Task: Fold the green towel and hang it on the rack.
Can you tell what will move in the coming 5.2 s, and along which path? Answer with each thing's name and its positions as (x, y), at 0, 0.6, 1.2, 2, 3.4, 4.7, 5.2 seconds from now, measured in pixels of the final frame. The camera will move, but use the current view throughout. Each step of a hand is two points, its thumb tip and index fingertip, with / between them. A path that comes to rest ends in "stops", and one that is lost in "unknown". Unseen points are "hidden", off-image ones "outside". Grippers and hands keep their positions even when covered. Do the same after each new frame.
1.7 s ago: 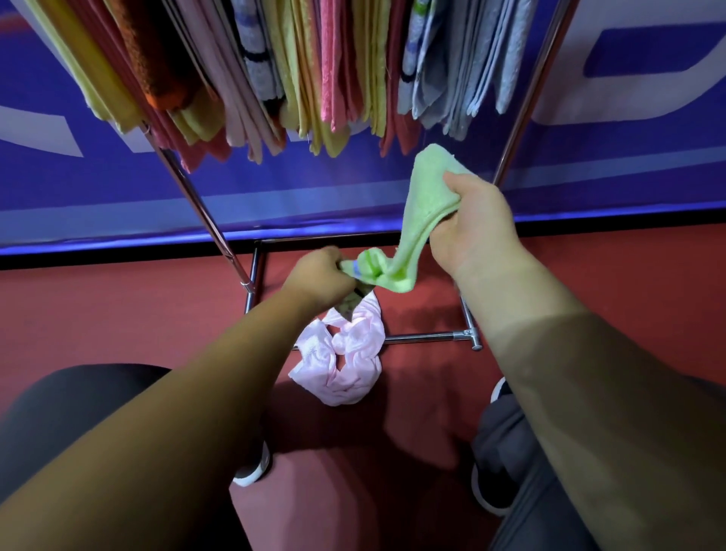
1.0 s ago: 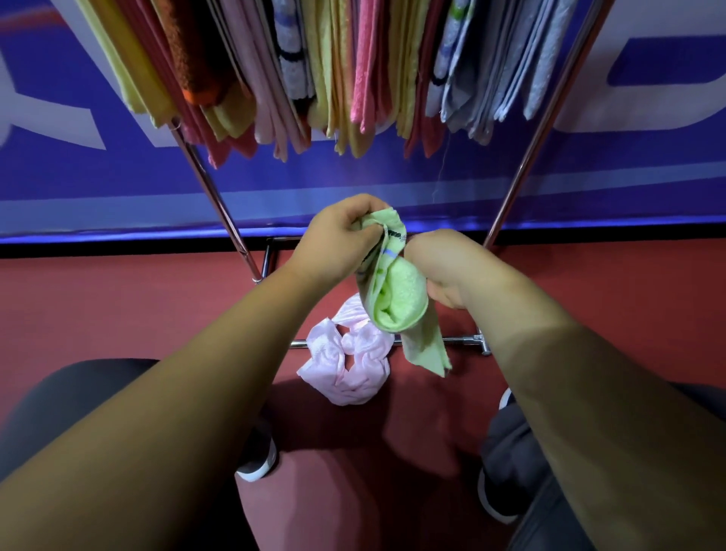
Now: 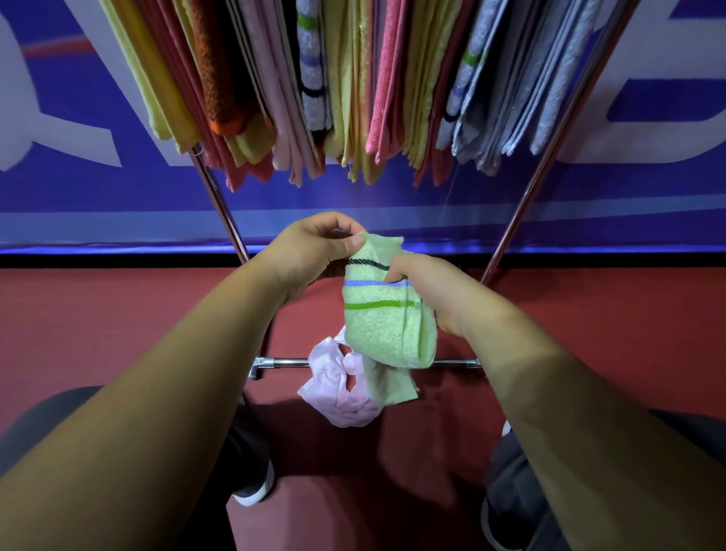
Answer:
green striped towel: (386, 318) (385, 306) (392, 239) (415, 240) outside outside outside
left hand: (362, 245)/(365, 240) (348, 268)/(358, 253) (408, 289)/(404, 278) (400, 239)/(408, 204) outside outside outside/(601, 5)
right hand: (384, 282)/(380, 283) (387, 261)/(380, 273) (412, 251)/(409, 226) (423, 255)/(417, 258) outside outside (645, 18)/(626, 12)

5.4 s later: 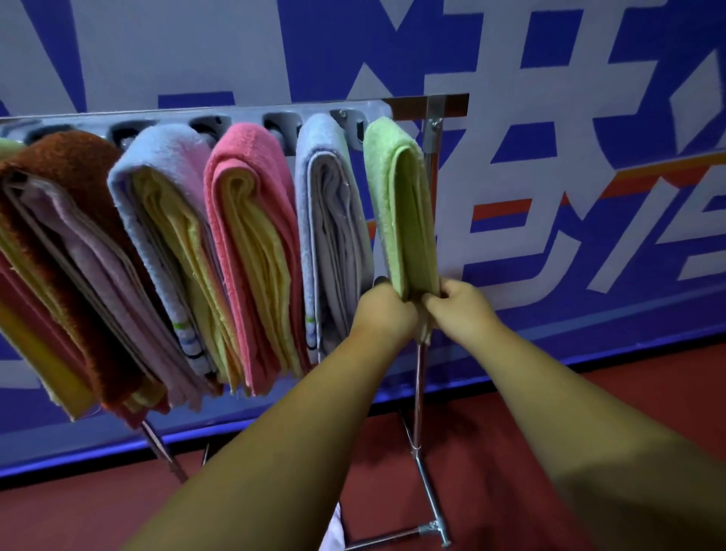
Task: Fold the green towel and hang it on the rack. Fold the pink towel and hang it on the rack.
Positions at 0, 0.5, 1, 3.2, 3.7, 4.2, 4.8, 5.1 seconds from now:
green striped towel: (402, 216) (398, 227) (392, 230) hidden (386, 313) stops
pale pink towel: (334, 532) (334, 532) (334, 532) outside outside outside outside outside
left hand: (414, 305)/(405, 315) (384, 327)/(382, 329) (383, 346)/(378, 357) outside (298, 534)/(314, 492) outside/(280, 520) (252, 465)/(259, 451) (263, 488)/(269, 463)
right hand: (423, 295)/(414, 290) (422, 328)/(424, 332) (415, 369)/(418, 330) unknown

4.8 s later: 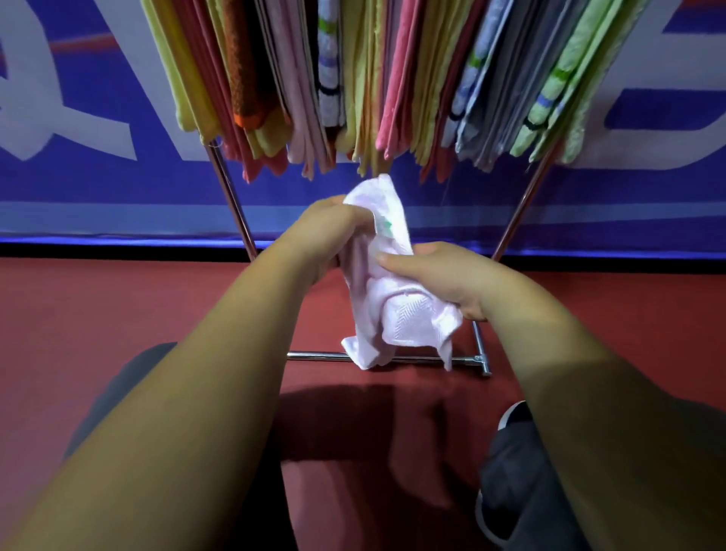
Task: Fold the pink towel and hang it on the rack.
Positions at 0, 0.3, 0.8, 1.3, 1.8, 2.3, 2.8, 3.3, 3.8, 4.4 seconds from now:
pale pink towel: (386, 284) (380, 294) (378, 297) (365, 280) (366, 278) (381, 305) (395, 317) (400, 321) (397, 322) (403, 319)
left hand: (373, 230)/(376, 223) (390, 246)/(388, 233) (364, 198)/(366, 218) (280, 165)/(290, 182) (264, 180)/(272, 202) (373, 233)/(378, 249) (401, 244)/(406, 243) (405, 251)/(419, 256) (406, 256)/(394, 245) (408, 244)/(409, 231)
right hand: (372, 255)/(383, 277) (394, 264)/(403, 283) (421, 279)/(424, 289) (443, 240)/(457, 266) (450, 202)/(461, 231) (417, 232)/(410, 255) (410, 235)/(397, 249) (415, 247)/(399, 255) (408, 267)/(389, 245) (408, 234)/(393, 246)

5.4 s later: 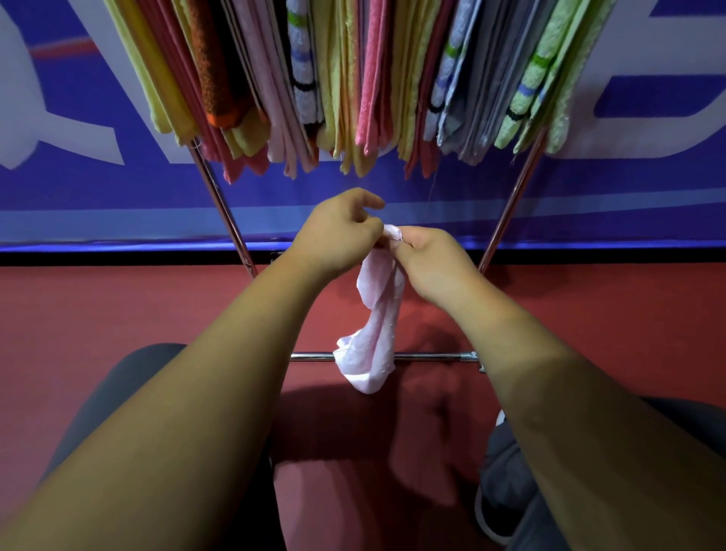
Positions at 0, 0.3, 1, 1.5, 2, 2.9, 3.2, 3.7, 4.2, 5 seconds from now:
pale pink towel: (375, 316) (372, 293) (377, 306) (362, 263) (326, 229) (339, 262) (347, 314) (361, 339) (348, 255) (340, 287)
left hand: (370, 226)/(381, 206) (363, 264)/(370, 245) (338, 268)/(335, 261) outside unknown
right hand: (388, 234)/(375, 244) (395, 223)/(376, 227) (433, 220)/(409, 227) outside unknown

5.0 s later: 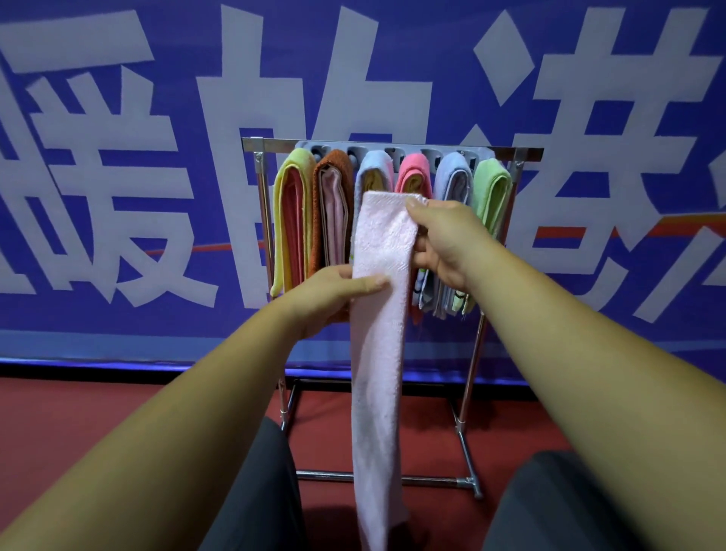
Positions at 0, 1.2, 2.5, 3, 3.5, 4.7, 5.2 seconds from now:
pale pink towel: (378, 358) (373, 373) (420, 356) (411, 333) (410, 354) (517, 131) (513, 151)
left hand: (388, 284)/(385, 290) (370, 311)/(368, 316) (390, 370)/(386, 374) (403, 327)/(406, 321) (410, 287)/(401, 295) (481, 148)/(479, 135) (490, 161)/(480, 156)
right hand: (406, 206)/(394, 213) (377, 344)/(370, 346) (434, 354)/(430, 351) (422, 373)/(415, 362) (429, 315)/(429, 321) (548, 144)/(556, 136) (537, 161)/(539, 165)

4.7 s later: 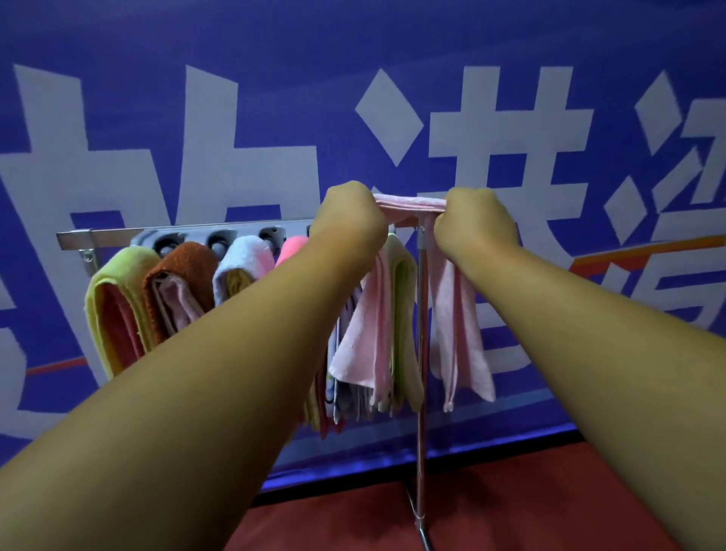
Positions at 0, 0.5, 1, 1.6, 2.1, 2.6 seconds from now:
pale pink towel: (408, 207) (412, 224) (398, 249) (391, 266) (388, 269) (388, 271)
left hand: (369, 230)/(364, 216) (388, 239)/(376, 232) (384, 283)/(379, 284) (387, 321)/(370, 314) (362, 380)/(353, 325) (375, 361)/(378, 361)
right hand: (447, 218)/(454, 208) (441, 232)/(444, 235) (433, 255)/(436, 263) (416, 302)/(419, 310) (424, 346)/(427, 353) (412, 353)/(407, 347)

